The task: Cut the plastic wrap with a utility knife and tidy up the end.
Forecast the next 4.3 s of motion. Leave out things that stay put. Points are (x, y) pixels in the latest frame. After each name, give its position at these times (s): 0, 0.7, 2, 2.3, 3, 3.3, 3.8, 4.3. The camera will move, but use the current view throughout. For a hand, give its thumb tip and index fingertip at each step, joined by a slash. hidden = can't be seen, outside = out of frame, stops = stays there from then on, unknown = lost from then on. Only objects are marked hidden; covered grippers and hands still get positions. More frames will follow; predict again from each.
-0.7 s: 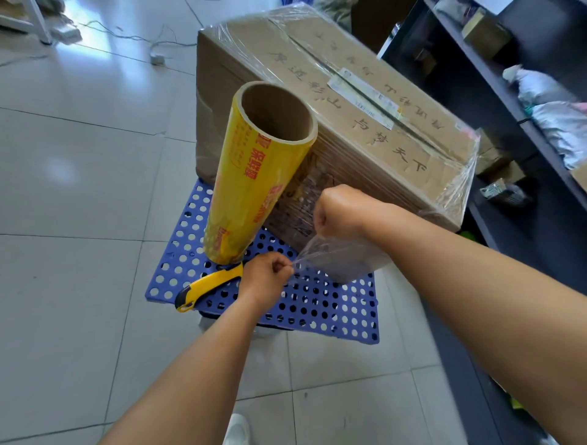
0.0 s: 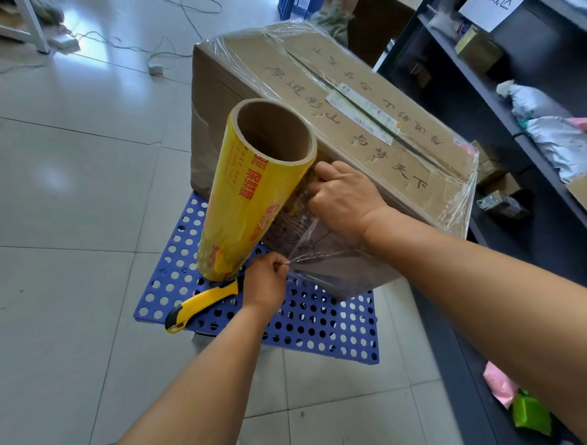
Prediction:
loose end of clear plastic wrap: (328, 248) (328, 255) (328, 248) (333, 246) (341, 250) (352, 250) (338, 244) (344, 243)
left hand: (284, 261)/(287, 262) (286, 253)/(286, 257) (268, 281)/(260, 257) (271, 281)/(265, 260) (281, 279)/(278, 256) (289, 280)/(284, 257) (278, 281)/(277, 259) (274, 278)/(273, 258)
right hand: (315, 205)/(319, 210) (333, 255)/(326, 256) (297, 265)/(287, 247) (295, 247)/(288, 235) (363, 215)/(355, 208) (388, 221)/(379, 217) (343, 300)/(325, 291) (312, 279)/(301, 258)

